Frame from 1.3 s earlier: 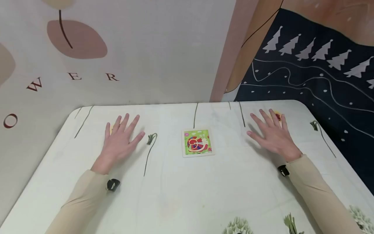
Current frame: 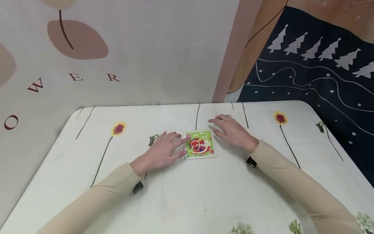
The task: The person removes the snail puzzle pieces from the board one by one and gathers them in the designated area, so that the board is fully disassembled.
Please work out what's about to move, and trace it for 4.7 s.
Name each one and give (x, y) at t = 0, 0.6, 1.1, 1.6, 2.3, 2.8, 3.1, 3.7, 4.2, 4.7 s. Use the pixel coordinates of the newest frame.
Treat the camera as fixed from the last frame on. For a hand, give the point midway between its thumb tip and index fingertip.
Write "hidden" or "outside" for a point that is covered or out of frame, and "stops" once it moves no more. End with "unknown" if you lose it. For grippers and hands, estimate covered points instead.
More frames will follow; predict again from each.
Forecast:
green puzzle piece with pink flower: (191, 136) (191, 136) (191, 136) (189, 137) (190, 137) (190, 136) (190, 136) (191, 135) (193, 133) (199, 132)
right hand: (206, 126) (198, 133) (187, 136) (183, 136) (183, 135) (185, 134) (184, 133) (186, 132) (189, 129) (195, 127)

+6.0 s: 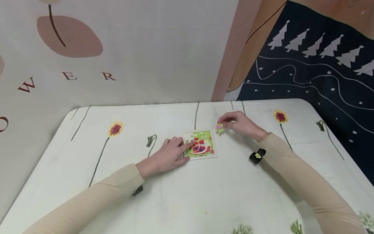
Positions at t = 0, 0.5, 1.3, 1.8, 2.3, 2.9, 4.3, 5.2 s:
green puzzle piece with pink flower: (220, 129) (226, 129) (229, 131) (230, 132) (230, 133) (230, 133) hidden hidden
right hand: (216, 124) (221, 124) (224, 126) (224, 126) (222, 125) (214, 126) (190, 134) (188, 136)

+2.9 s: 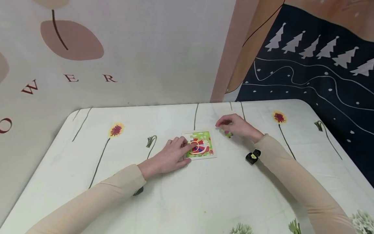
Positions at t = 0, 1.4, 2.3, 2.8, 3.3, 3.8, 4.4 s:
right hand: (213, 126) (189, 134) (188, 136) (189, 136) (191, 134) (191, 130) (192, 130)

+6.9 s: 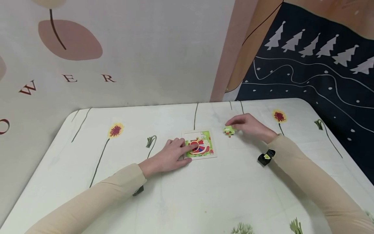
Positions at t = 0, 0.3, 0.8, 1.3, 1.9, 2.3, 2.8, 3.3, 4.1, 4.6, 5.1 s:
green puzzle piece with cloud and red tip: (229, 129) (234, 129) (239, 130) stops
left hand: (189, 154) (189, 154) (189, 154) (189, 154) (189, 154) (188, 154) (192, 151) stops
right hand: (224, 125) (228, 125) (233, 126) (234, 126) (233, 127) (230, 125) (223, 126) (218, 128) (202, 131) (197, 134) (199, 136)

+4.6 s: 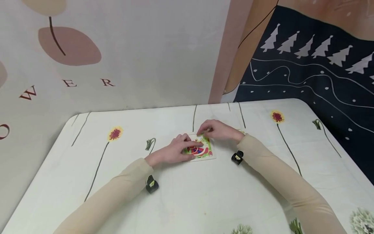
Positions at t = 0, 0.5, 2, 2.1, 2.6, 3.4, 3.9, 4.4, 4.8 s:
green corner puzzle piece with white cloud: (206, 138) (206, 137) (206, 136) (207, 136) (214, 134) (230, 134) (240, 133) (246, 132) (249, 131)
right hand: (196, 135) (198, 138) (200, 132) (201, 132) (209, 130) (223, 130) (233, 129) (239, 128) (242, 127)

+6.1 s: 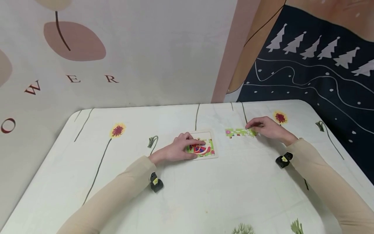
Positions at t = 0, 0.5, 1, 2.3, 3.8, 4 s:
right hand: (244, 128) (241, 127) (231, 129) (205, 139) stops

